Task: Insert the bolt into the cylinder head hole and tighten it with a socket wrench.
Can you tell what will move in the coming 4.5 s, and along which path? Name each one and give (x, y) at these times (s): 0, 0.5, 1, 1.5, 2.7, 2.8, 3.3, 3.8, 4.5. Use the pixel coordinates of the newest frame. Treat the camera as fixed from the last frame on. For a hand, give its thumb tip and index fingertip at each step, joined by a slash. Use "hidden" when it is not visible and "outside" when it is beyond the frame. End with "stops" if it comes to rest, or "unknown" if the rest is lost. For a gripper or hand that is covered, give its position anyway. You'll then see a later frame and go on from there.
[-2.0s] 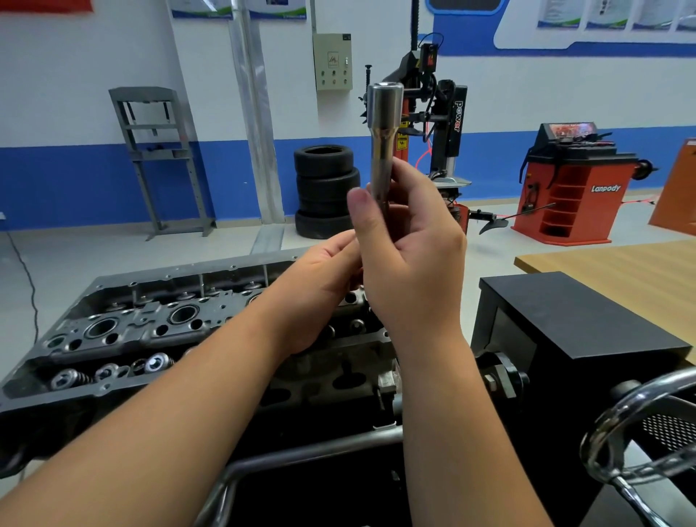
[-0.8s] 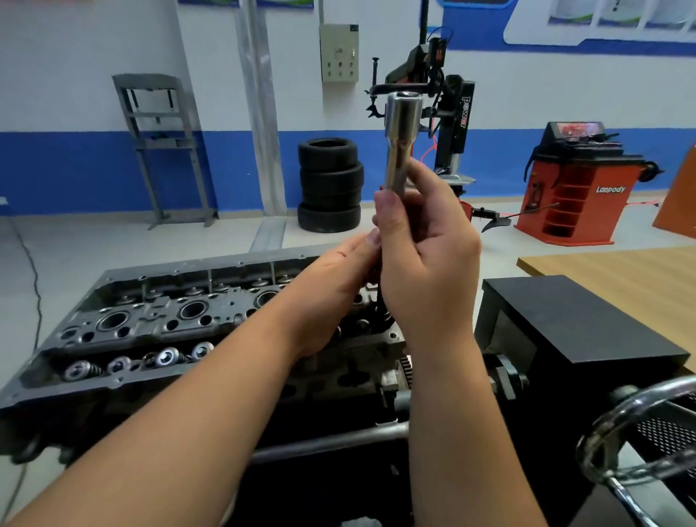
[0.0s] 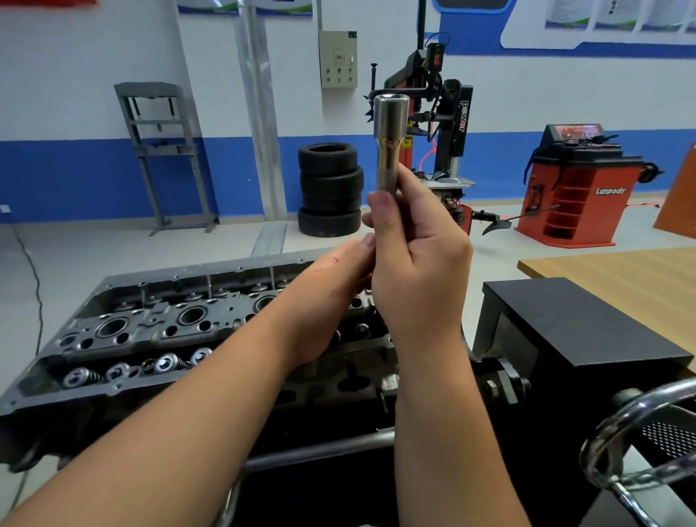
left hand: (376, 236)/(405, 244) (377, 231)/(408, 238) (373, 234)/(405, 243) (373, 237)/(402, 259) (375, 241)/(393, 249) (371, 238)/(396, 245) (371, 233)/(397, 239) (379, 239)/(404, 243) (384, 239)/(400, 245)
right hand: (386, 194)/(393, 167) (391, 203)/(393, 171) (382, 200)/(392, 168) (390, 202)/(395, 175) (382, 202)/(383, 177) (382, 202)/(387, 167) (385, 205)/(396, 166) (388, 199)/(392, 168) (379, 203)/(381, 185)

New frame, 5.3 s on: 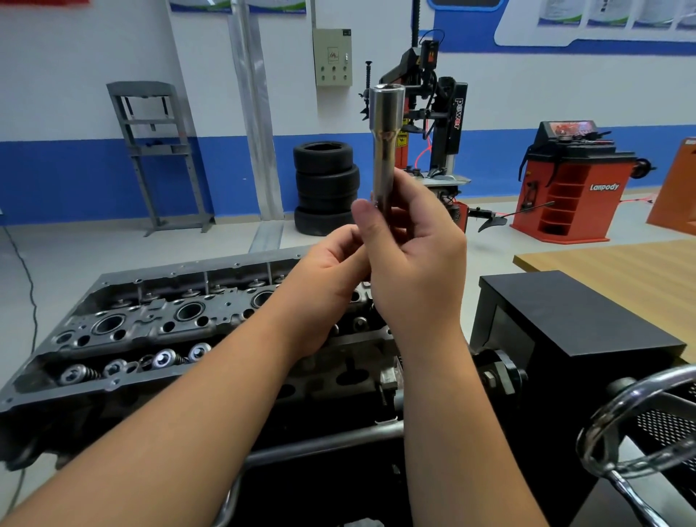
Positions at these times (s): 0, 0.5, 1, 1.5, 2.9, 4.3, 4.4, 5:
left hand: (382, 236)/(394, 237) (380, 233)/(400, 245) (383, 232)/(394, 244) (377, 231)/(392, 251) (378, 233)/(391, 244) (378, 235)/(383, 243) (372, 228)/(387, 248) (370, 229)/(398, 253)
right hand: (369, 197)/(380, 172) (368, 195)/(386, 162) (371, 197)/(385, 172) (379, 197)/(383, 175) (376, 197)/(382, 176) (372, 200)/(384, 172) (381, 202)/(386, 170) (386, 200)/(396, 170)

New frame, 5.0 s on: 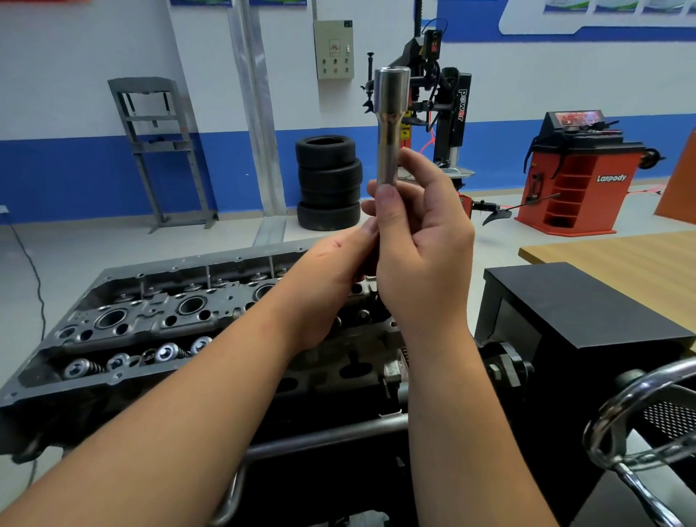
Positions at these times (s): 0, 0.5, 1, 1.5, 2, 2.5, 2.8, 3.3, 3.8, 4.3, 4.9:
left hand: (372, 221)/(401, 245) (373, 222)/(399, 246) (371, 217)/(397, 229) (373, 219)/(399, 228) (376, 223)/(397, 227) (383, 224)/(400, 227) (366, 219)/(394, 225) (369, 222)/(394, 225) (378, 221)/(397, 227) (381, 226)/(396, 227) (387, 233)/(387, 229)
right hand: (388, 189)/(399, 159) (382, 185)/(389, 155) (378, 187)/(385, 153) (373, 182)/(386, 154) (383, 187)/(383, 157) (377, 184)/(384, 157) (384, 189)/(382, 158) (387, 190)/(394, 154) (382, 187)/(379, 161) (373, 185)/(374, 169) (370, 182)/(371, 173)

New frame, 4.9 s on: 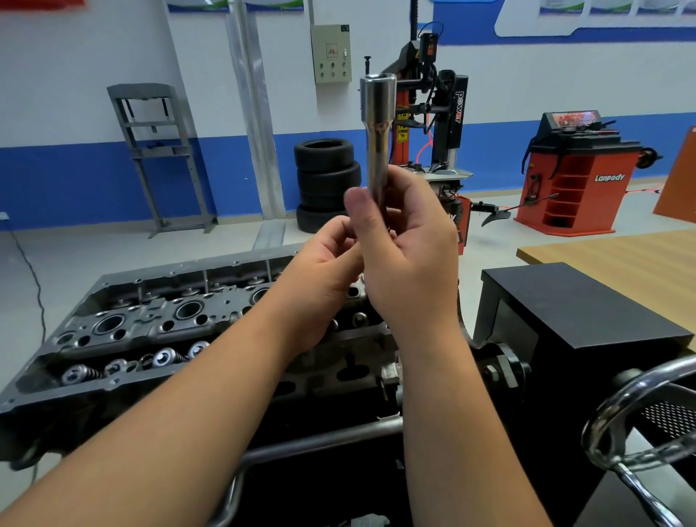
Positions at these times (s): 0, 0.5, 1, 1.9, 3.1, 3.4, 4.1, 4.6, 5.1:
left hand: (382, 236)/(382, 231) (385, 233)/(388, 231) (378, 231)/(390, 232) (377, 228)/(395, 236) (377, 227)/(384, 228) (372, 223)/(392, 228) (374, 224)/(392, 232) (379, 233)/(382, 231) (378, 224)/(394, 236)
right hand: (362, 186)/(364, 176) (357, 188)/(361, 176) (353, 187)/(360, 176) (383, 186)/(371, 174) (363, 188)/(360, 186) (373, 186)/(372, 167) (370, 191)/(375, 181) (361, 191)/(368, 184) (366, 193)/(361, 181)

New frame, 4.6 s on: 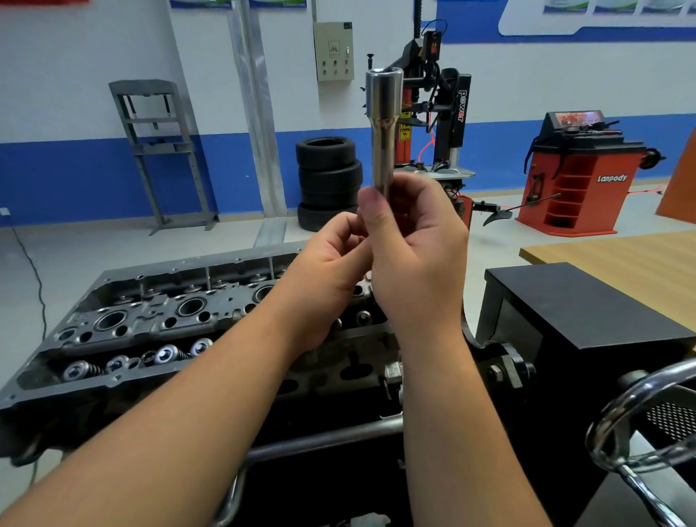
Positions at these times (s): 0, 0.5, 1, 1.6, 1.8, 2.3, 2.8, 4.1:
chrome socket extension bar with black bit: (382, 178) (382, 177) (389, 176) (377, 178) (378, 177) (339, 146) (232, 231) hidden
long dark cylinder head bolt: hidden hidden hidden hidden hidden (383, 303) hidden outside
left hand: (385, 230)/(387, 229) (384, 222)/(399, 234) (374, 221)/(396, 232) (388, 232)/(401, 223) (386, 231)/(400, 232) (367, 175)/(375, 194) (263, 231)/(271, 242) (320, 262)/(337, 277)
right hand: (367, 187)/(374, 181) (373, 189)/(367, 178) (384, 187)/(377, 174) (379, 191)/(376, 165) (393, 187)/(384, 168) (396, 244)/(390, 241) (392, 290)/(385, 291) outside

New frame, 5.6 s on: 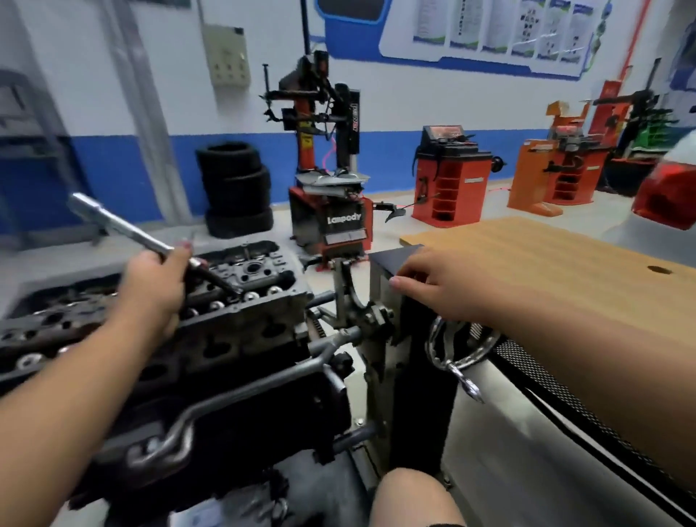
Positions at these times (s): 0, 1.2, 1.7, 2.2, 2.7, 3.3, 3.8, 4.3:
chrome socket extension bar with black bit: (158, 247) (209, 221) (199, 228) (205, 229) (207, 224) (205, 224) (210, 220) (211, 222)
left hand: (192, 239)/(199, 264) (230, 230)/(229, 247) (215, 238)/(221, 242) (222, 239)/(233, 240) (220, 234)/(229, 243) (219, 236)/(230, 238) (219, 231)/(229, 226) (220, 230)/(238, 231)
right hand: (391, 280)/(398, 287) (185, 147)/(181, 165) (160, 155)/(164, 177) (178, 129)/(173, 176) (172, 176)/(178, 192) (159, 135)/(173, 176) (201, 211)/(197, 244) (207, 227)/(209, 240)

